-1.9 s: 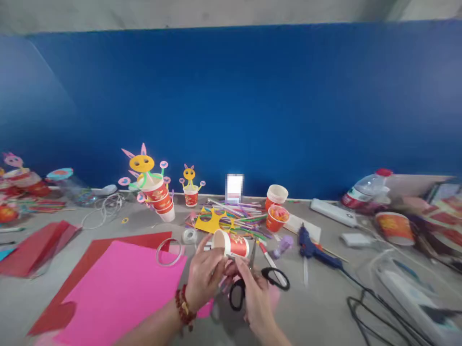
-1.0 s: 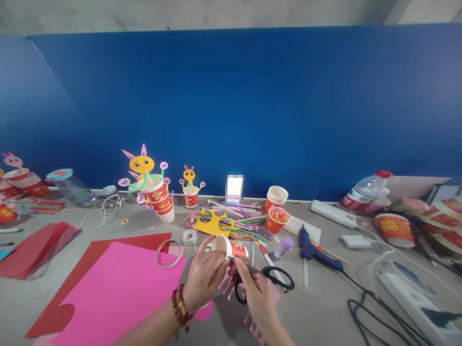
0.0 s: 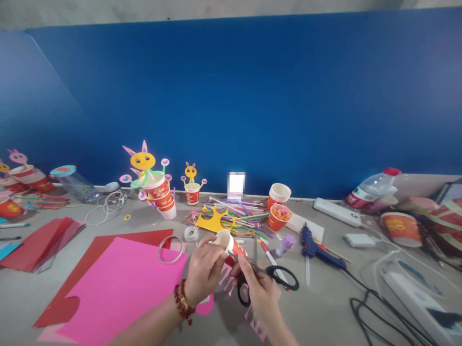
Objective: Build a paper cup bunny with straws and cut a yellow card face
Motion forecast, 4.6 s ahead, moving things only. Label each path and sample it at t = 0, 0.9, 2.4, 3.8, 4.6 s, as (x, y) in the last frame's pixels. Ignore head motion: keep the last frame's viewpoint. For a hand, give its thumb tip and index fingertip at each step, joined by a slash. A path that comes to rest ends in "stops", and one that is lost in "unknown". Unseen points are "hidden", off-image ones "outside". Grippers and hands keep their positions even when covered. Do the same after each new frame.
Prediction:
red and white paper cup: (229, 248) (229, 247) (225, 244) (229, 269) (230, 288)
left hand: (222, 254)/(228, 260) (224, 259)/(231, 267) (219, 252)/(225, 257) (224, 258)/(223, 270) (224, 261)/(222, 276)

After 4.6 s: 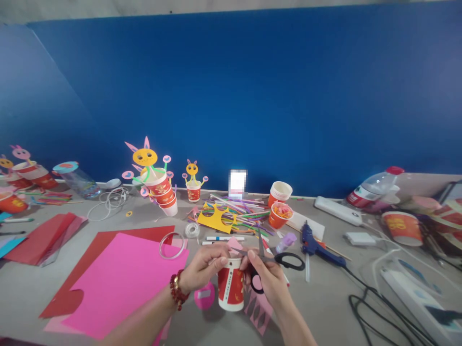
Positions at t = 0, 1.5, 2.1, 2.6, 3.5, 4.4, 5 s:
red and white paper cup: (231, 284) (229, 246) (232, 255) (235, 255) (230, 246) (227, 242) (222, 236)
black-handled scissors: (264, 260) (273, 259) (273, 263) (272, 265) (265, 281) (258, 277) (255, 277)
left hand: (226, 257)/(223, 271) (232, 262)/(224, 225) (225, 264)/(230, 235) (232, 267)/(231, 234) (227, 252)/(226, 251) (225, 248)/(227, 249) (222, 248)/(228, 249)
right hand: (248, 251)/(242, 270) (260, 245)/(249, 247) (260, 251)/(250, 249) (258, 251)/(249, 264) (248, 264)/(236, 268) (243, 262)/(232, 266) (237, 258)/(227, 260)

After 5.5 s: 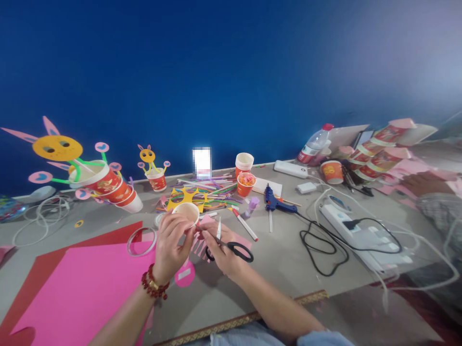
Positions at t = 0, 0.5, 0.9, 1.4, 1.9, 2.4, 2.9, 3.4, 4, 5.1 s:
red and white paper cup: (187, 217) (187, 217) (185, 218) (188, 220) (187, 218) (187, 218) (189, 215) (201, 208) (197, 208) (195, 211)

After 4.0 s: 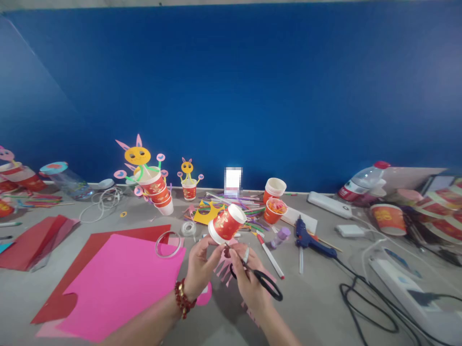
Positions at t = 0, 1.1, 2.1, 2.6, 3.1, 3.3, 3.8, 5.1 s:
red and white paper cup: (227, 224) (224, 227) (211, 244) (210, 242) (210, 237) (210, 236) (216, 235) (212, 242)
left hand: (222, 245)/(222, 248) (227, 247)/(227, 237) (223, 254)/(205, 233) (221, 250)/(209, 228) (218, 243)/(210, 226) (216, 240)/(209, 223) (218, 245)/(212, 217) (192, 251)/(210, 228)
right hand: (233, 253)/(226, 259) (236, 250)/(227, 255) (237, 246)/(230, 255) (236, 248)/(229, 258) (232, 253)/(225, 259) (229, 254)/(226, 269) stops

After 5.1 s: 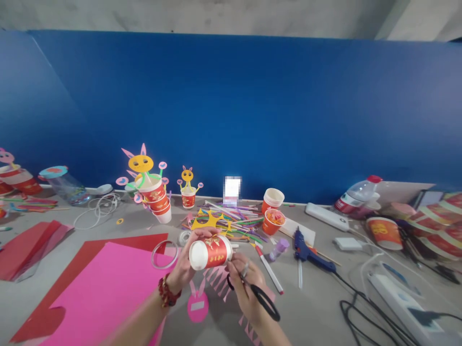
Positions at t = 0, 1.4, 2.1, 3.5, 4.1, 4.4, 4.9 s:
red and white paper cup: (211, 253) (218, 256) (207, 262) (207, 254) (204, 263) (206, 264) (210, 272)
black-handled scissors: (247, 282) (257, 270) (248, 274) (248, 273) (243, 275) (246, 275) (249, 283)
left hand: (191, 261)/(210, 238) (209, 296)/(219, 240) (217, 281)/(210, 245) unknown
right hand: (232, 263)/(226, 278) (243, 252)/(235, 271) (233, 261)/(221, 277) (234, 258)/(222, 274) (232, 258)/(224, 276) (234, 258)/(224, 275) (232, 266)/(227, 283)

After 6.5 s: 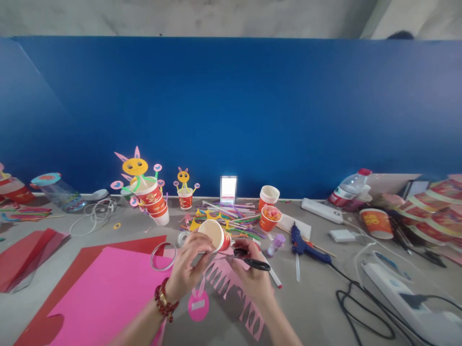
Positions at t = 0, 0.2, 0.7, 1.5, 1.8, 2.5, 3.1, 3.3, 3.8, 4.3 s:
red and white paper cup: (215, 236) (213, 236) (218, 242) (228, 243) (226, 242) (226, 243) (226, 248) (226, 245) stops
black-handled scissors: (241, 257) (241, 252) (239, 261) (249, 266) (249, 260) (247, 272) (244, 275) (245, 271) (245, 267) (248, 266)
left hand: (207, 252)/(213, 253) (204, 255)/(212, 257) (210, 268)/(220, 265) (216, 260)/(220, 255) (219, 261)/(221, 257) (221, 254)/(220, 257) (221, 255)/(219, 259) (220, 255)/(220, 258) (219, 253)/(219, 259) (218, 250)/(219, 251)
right hand: (230, 256)/(234, 247) (233, 252)/(232, 250) (239, 252)/(230, 262) (237, 262)/(233, 259) (238, 259)/(233, 256) (237, 263)/(227, 257) (234, 264)/(225, 259) (232, 263)/(227, 263) (235, 259)/(230, 262) (237, 262)/(232, 258)

